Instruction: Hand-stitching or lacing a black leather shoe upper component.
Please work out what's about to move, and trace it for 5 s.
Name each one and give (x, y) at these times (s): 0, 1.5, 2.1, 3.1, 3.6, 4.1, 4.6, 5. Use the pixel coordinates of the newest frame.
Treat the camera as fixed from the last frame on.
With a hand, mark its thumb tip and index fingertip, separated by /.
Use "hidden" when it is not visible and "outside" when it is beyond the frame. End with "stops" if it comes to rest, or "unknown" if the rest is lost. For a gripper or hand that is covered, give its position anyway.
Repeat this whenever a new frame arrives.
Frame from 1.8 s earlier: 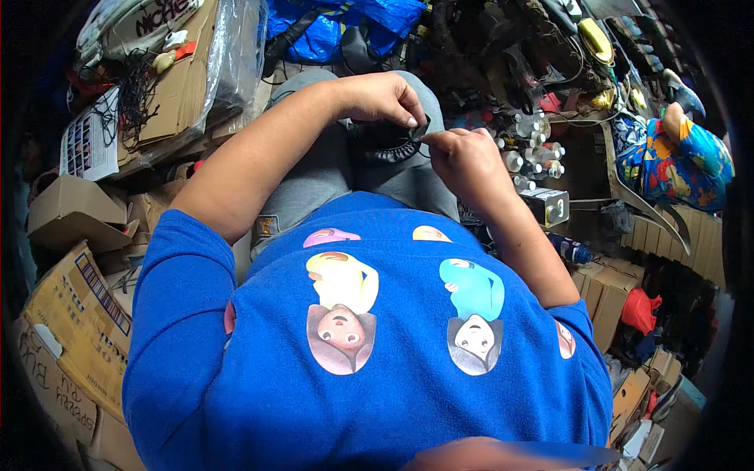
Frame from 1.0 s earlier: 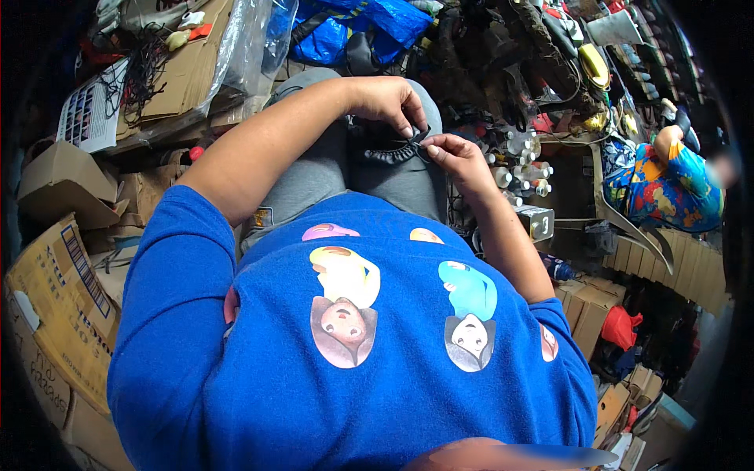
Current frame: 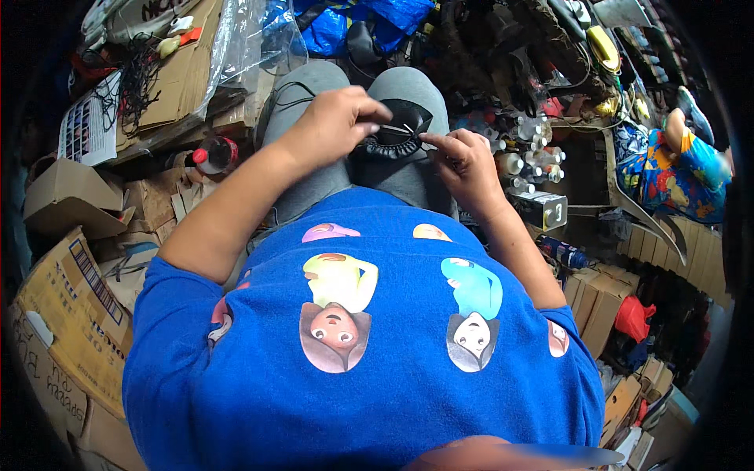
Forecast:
black leather shoe upper: (396, 130) (379, 122) (393, 120) stops
long black thread: (292, 94) (278, 118) (285, 92) (284, 91) (285, 94) (451, 159) (432, 133) (423, 146)
silver sewing needle: (395, 127) hidden (399, 117) (408, 121) (406, 119) (424, 127) hidden hidden
right hand: (436, 161)/(424, 142) (411, 115)/(419, 108) (434, 139)/(421, 124) (433, 135)/(418, 122) (419, 133)/(412, 117) (431, 127)/(432, 127) (477, 117)/(478, 115) (428, 125)/(425, 123)

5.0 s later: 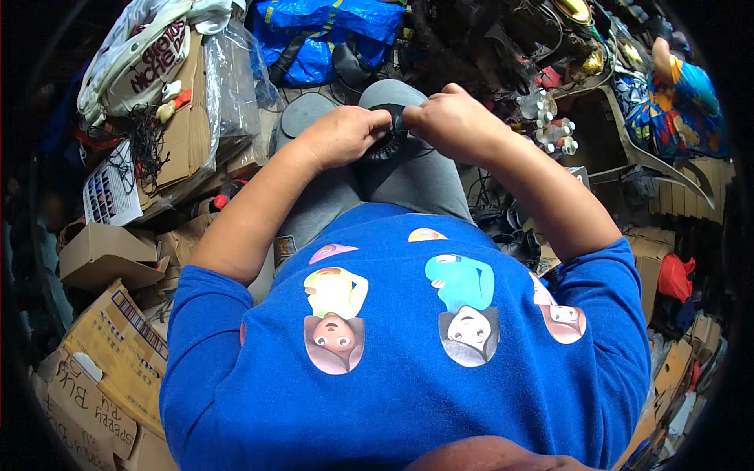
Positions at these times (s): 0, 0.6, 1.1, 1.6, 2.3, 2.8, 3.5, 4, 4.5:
black leather shoe upper: (385, 135) (370, 141) (370, 141) (379, 136) (384, 140) (379, 142) (376, 141) (379, 134) (379, 134)
long black thread: (422, 151) (409, 138) (317, 126) (425, 130) (444, 151) (400, 127) (396, 127) (416, 113) (424, 132)
silver sewing needle: hidden hidden hidden (416, 114) (404, 133) hidden hidden hidden hidden
left hand: (375, 137)/(381, 130) (395, 95)/(401, 113) (75, 170)/(71, 168) (393, 119)/(392, 103) (393, 135)/(407, 126) (387, 132)/(403, 128) (388, 131)/(398, 121) (306, 88)/(313, 87) (273, 86)/(280, 104)
right hand: (421, 130)/(419, 128) (435, 43)/(415, 50) (587, 173)/(590, 161) (436, 117)/(425, 109) (426, 144)/(418, 135) (423, 127)/(411, 126) (410, 131)/(407, 127) (453, 77)/(439, 89) (485, 119)/(472, 125)

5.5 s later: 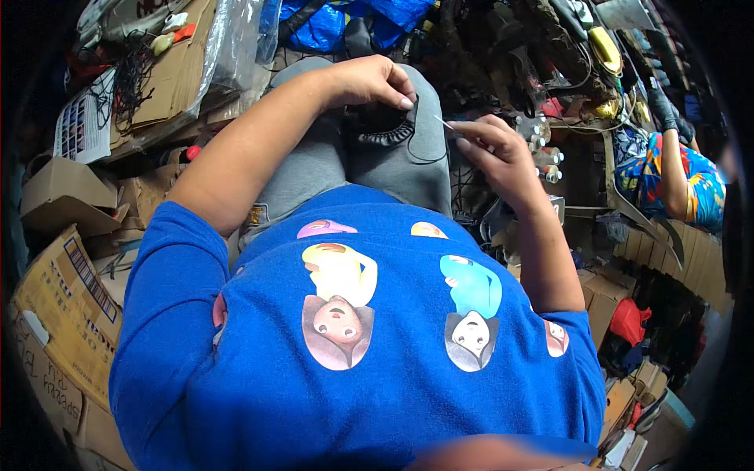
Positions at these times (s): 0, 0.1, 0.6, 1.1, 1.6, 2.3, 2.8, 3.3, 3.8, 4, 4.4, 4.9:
black leather shoe upper: (382, 124) (384, 125) (386, 124) (389, 125) (383, 124) (389, 119) (393, 119) (394, 121) (395, 122) (390, 123) (398, 123) (396, 127)
silver sewing needle: (443, 122) (426, 123) (421, 121) (419, 124) (412, 122) (379, 111) (388, 119) (405, 116) (411, 120) (413, 122) (418, 125) (409, 122)
left hand: (412, 111)/(412, 107) (412, 112)/(415, 108) (406, 113)/(414, 109) (407, 116)/(419, 112) (407, 110)/(409, 101) (355, 112)/(366, 102) (368, 120)/(376, 114) (378, 114)/(393, 107) (382, 118)/(400, 114) (363, 113)/(398, 115) (384, 128)/(404, 117) (401, 124)/(403, 118)
right hand: (461, 143)/(453, 133) (450, 142)/(439, 127) (443, 140)/(431, 125) (436, 132)/(425, 121) (421, 130)/(417, 120) (432, 147)/(419, 124) (437, 136)/(420, 121) (445, 134)/(419, 117) (439, 136)/(419, 120) (437, 136)/(419, 120) (431, 139)/(417, 122) (418, 125)/(419, 121)

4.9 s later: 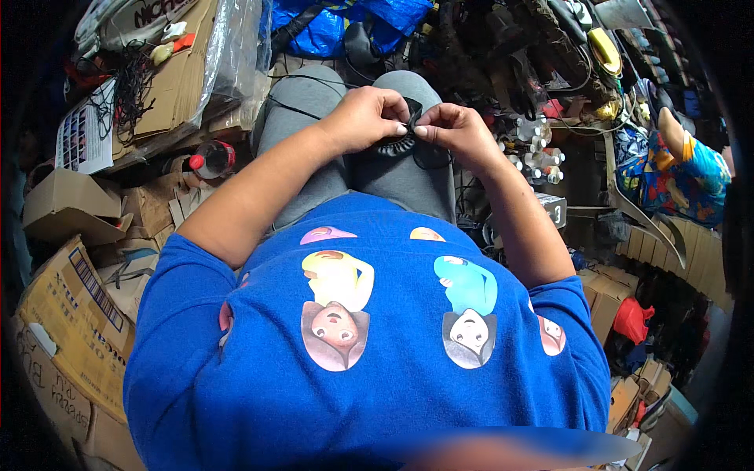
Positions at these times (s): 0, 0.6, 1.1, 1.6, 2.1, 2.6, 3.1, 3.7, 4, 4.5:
black leather shoe upper: (397, 134) (398, 129) (392, 129) (382, 125) (382, 125) (387, 127) (384, 133) (382, 135) (386, 128) (384, 137)
long black thread: (424, 166) (424, 164) (423, 164) (421, 122) (332, 101) (433, 135) (443, 143) (406, 114) (437, 134) (450, 129)
silver sewing needle: (410, 130) (433, 128) hidden hidden hidden hidden hidden hidden hidden hidden
left hand: (401, 132)/(404, 125) (391, 123)/(395, 118) (388, 124)/(390, 118) (305, 60)/(308, 65) (124, 100)/(122, 93) (399, 127)/(407, 101) (407, 125)/(408, 120) (394, 130)/(408, 121) (381, 117)/(379, 98) (385, 52)/(395, 80)
right hand: (418, 132)/(419, 127) (448, 153)/(448, 148) (429, 131)/(429, 128) (478, 78)/(465, 79) (531, 158)/(531, 150) (453, 131)/(445, 117) (426, 134)/(423, 123) (430, 131)/(420, 129) (448, 108)/(433, 111) (481, 74)/(469, 90)

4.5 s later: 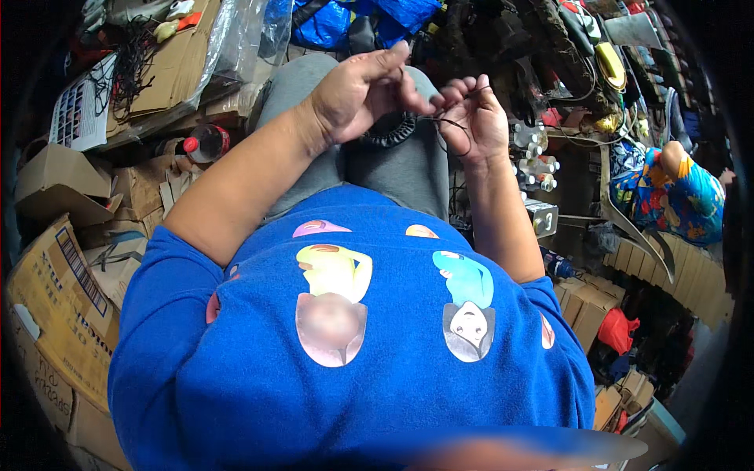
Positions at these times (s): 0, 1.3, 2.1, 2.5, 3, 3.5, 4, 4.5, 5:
long black thread: (454, 127) (314, 67) (444, 112) (443, 112) (444, 107) (445, 109) (316, 60) (315, 66) (313, 67)
silver sewing needle: hidden hidden (422, 136) (422, 134) (419, 132) (416, 128) (418, 128) (396, 116) (402, 123)
left hand: (397, 44)/(404, 73) (396, 110)/(402, 98) (410, 122)/(418, 119) (406, 121)/(417, 119) (411, 122)/(417, 119) (413, 120)/(420, 117) (407, 121)/(419, 118) (367, 115)/(392, 109) (380, 119)/(395, 112)
right hand: (488, 76)/(474, 90) (422, 124)/(429, 136) (441, 149)/(433, 137) (440, 151)/(432, 138) (437, 154)/(429, 137) (435, 143)/(425, 131) (428, 134)/(422, 129) (431, 151)/(423, 134) (440, 142)/(421, 130)

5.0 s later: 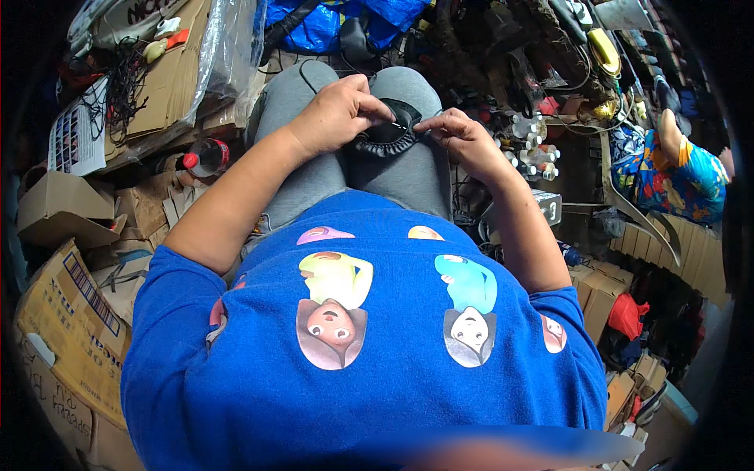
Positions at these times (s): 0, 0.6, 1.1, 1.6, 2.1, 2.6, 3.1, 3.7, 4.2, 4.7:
long black thread: (304, 77) (309, 76) (317, 78) (424, 124) (433, 122) (412, 130) (432, 108) (315, 98) (427, 127) (444, 152)
silver sewing needle: (398, 125) (405, 126) (410, 127) (425, 127) hidden hidden hidden hidden (420, 114) (408, 126)
left hand: (376, 123)/(390, 115) (381, 120)/(398, 117) (390, 126)/(397, 118) (375, 121)/(375, 114) (393, 130)/(396, 124) (376, 125)/(385, 117) (296, 46)/(306, 53) (73, 114)/(68, 113) (396, 118)/(404, 102) (401, 123)/(402, 121)
right hand: (437, 141)/(417, 130) (433, 141)/(415, 128) (419, 136)/(413, 123) (431, 130)/(434, 130) (467, 123)/(469, 122) (429, 127)/(427, 125) (478, 74)/(463, 76) (562, 181)/(563, 176) (441, 127)/(437, 116) (420, 135)/(417, 123)

